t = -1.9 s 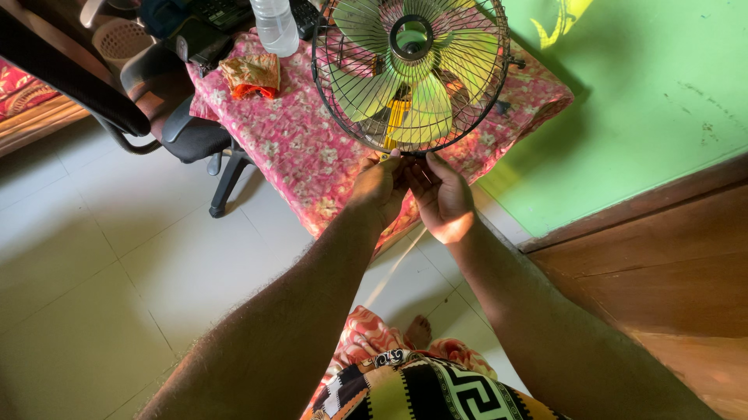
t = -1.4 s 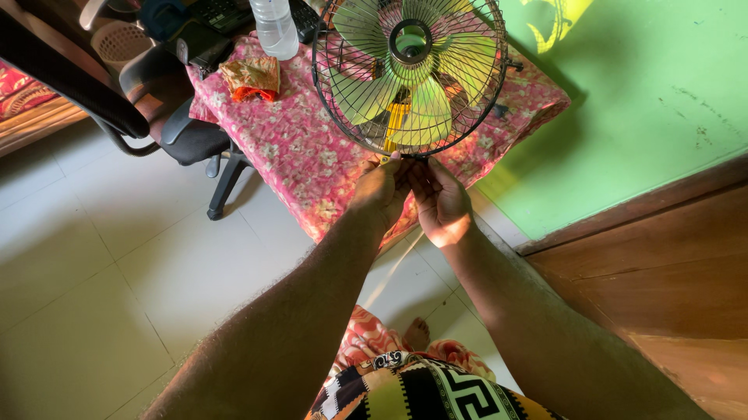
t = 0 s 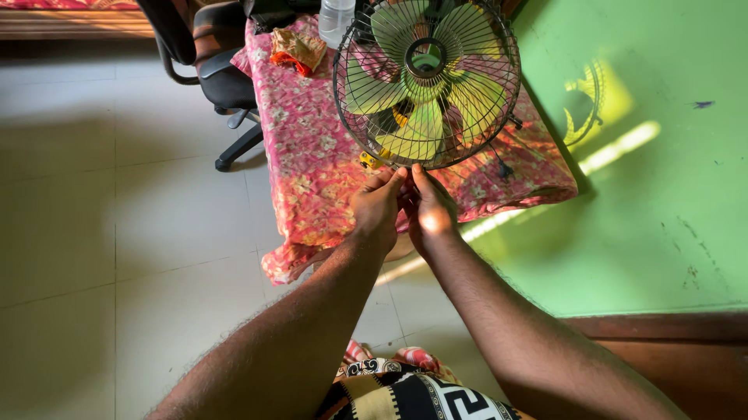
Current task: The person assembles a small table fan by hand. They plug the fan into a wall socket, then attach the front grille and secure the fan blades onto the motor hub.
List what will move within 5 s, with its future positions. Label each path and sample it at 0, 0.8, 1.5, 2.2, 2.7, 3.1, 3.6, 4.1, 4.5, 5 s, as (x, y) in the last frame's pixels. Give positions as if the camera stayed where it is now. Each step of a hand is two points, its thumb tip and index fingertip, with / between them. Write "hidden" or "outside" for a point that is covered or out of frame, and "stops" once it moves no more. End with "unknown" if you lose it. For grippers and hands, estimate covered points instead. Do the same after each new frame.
small table fan with black wire grille: (425, 77) (441, 86) (441, 87) (441, 82) (440, 79) (438, 76) (426, 67) (421, 62) stops
left hand: (400, 172)/(402, 174) (408, 182)/(413, 183) (414, 184)/(407, 194) (407, 181)/(402, 189) (412, 175)/(405, 179) (409, 178)/(404, 182) (404, 165)/(401, 172) (397, 163)/(393, 173) (392, 166)/(389, 175) (386, 157)/(390, 163)
right hand: (419, 167)/(406, 171) (430, 177)/(415, 179) (428, 180)/(418, 179) (427, 174)/(417, 173) (430, 170)/(422, 169) (427, 169)/(419, 168) (419, 162)/(412, 165) (417, 160)/(410, 159) (415, 162)/(406, 157) (412, 155)/(401, 156)

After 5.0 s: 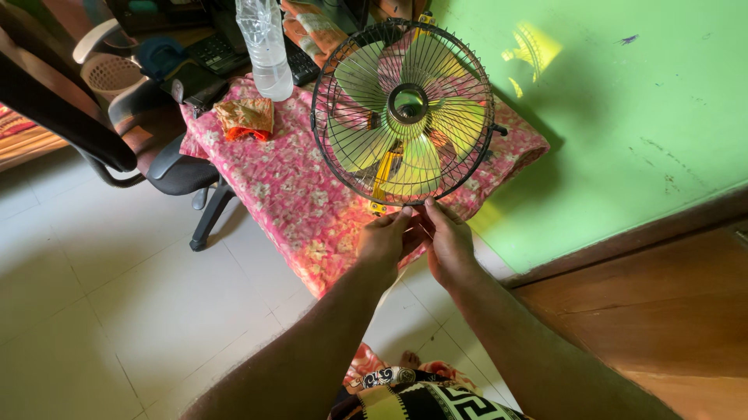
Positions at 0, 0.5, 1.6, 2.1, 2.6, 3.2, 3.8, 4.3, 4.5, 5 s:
small table fan with black wire grille: (403, 113) (399, 114) (398, 113) (408, 113) (413, 111) (417, 119) (414, 116) (415, 111) (410, 109) (395, 71)
left hand: (407, 211)/(413, 215) (398, 213)/(402, 219) (398, 220)/(391, 223) (409, 219)/(394, 212) (407, 218)/(398, 215) (410, 226)/(344, 181) (425, 226)/(342, 190) (391, 179)/(331, 174) (376, 144)/(314, 137) (359, 45)/(308, 37)
right hand: (433, 201)/(421, 204) (428, 200)/(422, 203) (421, 200)/(416, 199) (427, 201)/(420, 200) (430, 199)/(421, 203) (437, 203)/(428, 209) (433, 202)/(426, 213) (408, 187)/(402, 198) (394, 156)/(387, 163) outside

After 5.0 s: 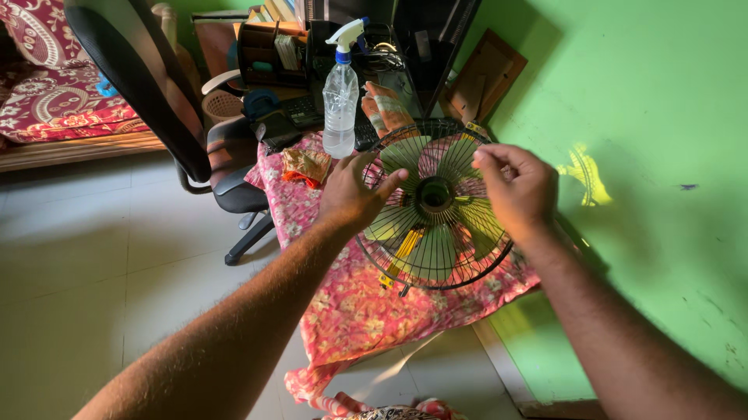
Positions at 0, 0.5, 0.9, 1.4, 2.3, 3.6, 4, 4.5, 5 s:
small table fan with black wire grille: (434, 205) (459, 182) (455, 177) (455, 179) (466, 166) (462, 169) stops
left hand: (406, 178)/(368, 154) (426, 92)/(411, 110) (435, 90)/(428, 98) (437, 90)/(426, 104) (472, 105)/(422, 87) (472, 106)/(423, 91) (470, 106)/(421, 91) stops
right hand: (478, 155)/(479, 152) (493, 93)/(482, 93) (475, 82)/(462, 89) (468, 87)/(456, 96) (477, 80)/(463, 87) (480, 83)/(468, 87) (482, 84)/(472, 87) (482, 88)/(473, 90) (488, 81)/(474, 87)

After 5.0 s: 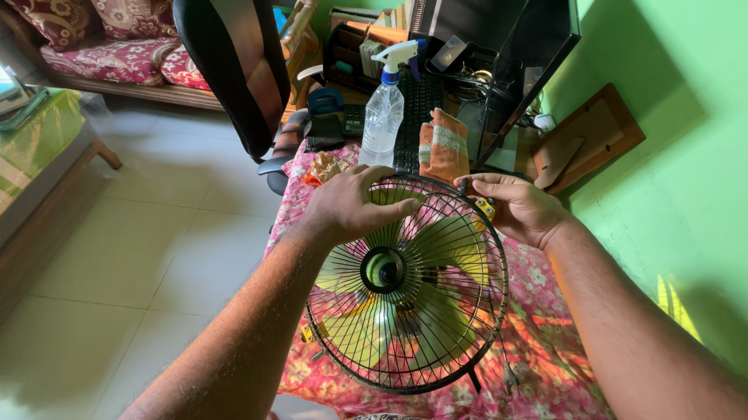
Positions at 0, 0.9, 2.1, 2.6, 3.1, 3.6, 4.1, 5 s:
left hand: (417, 210)/(387, 172) (464, 225)/(426, 196) (461, 222)/(435, 180) (461, 217)/(433, 177) (460, 215)/(425, 176) (461, 216)/(431, 178) (465, 217)/(431, 180) (298, 240)/(312, 247)
right hand: (479, 182)/(462, 183) (471, 180)/(456, 183) (462, 170)/(451, 181) (469, 168)/(455, 178) (474, 171)/(456, 181) (472, 187)/(461, 184) (470, 190)/(465, 183) (460, 182)/(450, 180)

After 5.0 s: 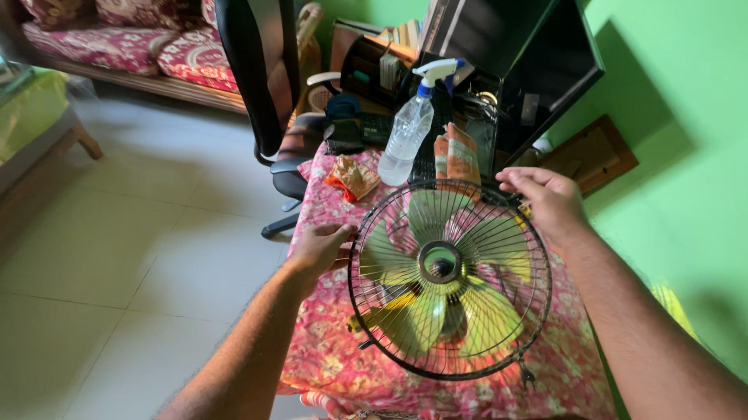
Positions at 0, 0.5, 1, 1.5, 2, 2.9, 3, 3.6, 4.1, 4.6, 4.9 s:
small table fan with black wire grille: (448, 278) (424, 271) (424, 277) (435, 278) (458, 271) (428, 265) (427, 265) (427, 273) (441, 277) (429, 257) (420, 244)
left hand: (349, 226)/(360, 234) (327, 236)/(335, 240) (330, 236)/(336, 241) (344, 224)/(349, 232) (362, 222)/(370, 229) (353, 215)/(356, 225) (358, 215)/(359, 227) (357, 215)/(360, 223) (372, 234)/(379, 241) (368, 221)/(374, 231) (370, 222)/(375, 233)
right hand: (514, 175)/(502, 174) (572, 268)/(565, 262) (553, 300)/(550, 293) (546, 190)/(537, 186) (483, 156)/(468, 166) (383, 181)/(385, 184) (377, 181)/(382, 180) (328, 231)/(344, 199) (351, 269)/(344, 271) (361, 236)/(359, 233) (361, 242)/(362, 238)

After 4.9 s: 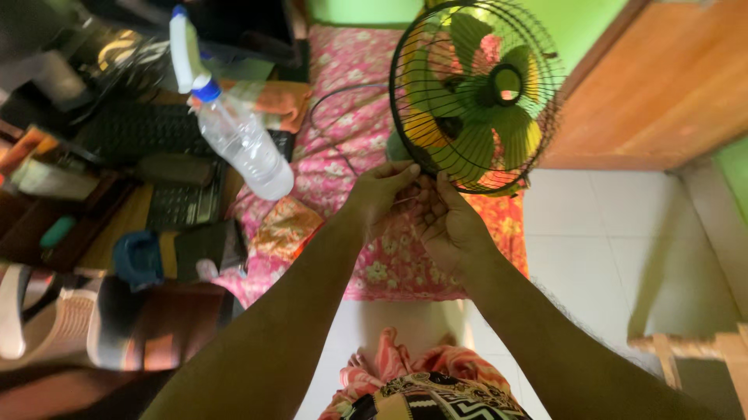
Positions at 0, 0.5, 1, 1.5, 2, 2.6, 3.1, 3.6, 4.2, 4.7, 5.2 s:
small table fan with black wire grille: (475, 100) (447, 96) (436, 89) (434, 83) (438, 85) (436, 89) (436, 80) (435, 82) (435, 84) (430, 84) (431, 78)
left hand: (414, 167)/(420, 166) (392, 165)/(396, 168) (397, 165)/(406, 166) (398, 162)/(405, 163) (398, 165)/(406, 166) (396, 165)/(403, 166) (404, 153)/(401, 164) (398, 162)/(397, 167) (393, 164)/(392, 167) (389, 167)/(388, 171) (398, 151)/(401, 158)
right hand: (445, 177)/(434, 179) (424, 179)/(416, 179) (422, 177)/(415, 178) (419, 174)/(413, 175) (419, 175)/(413, 176) (420, 176)/(413, 177) (420, 168)/(409, 164) (418, 172)/(410, 173) (418, 175)/(408, 175) (416, 174)/(405, 175) (438, 177)/(425, 178)

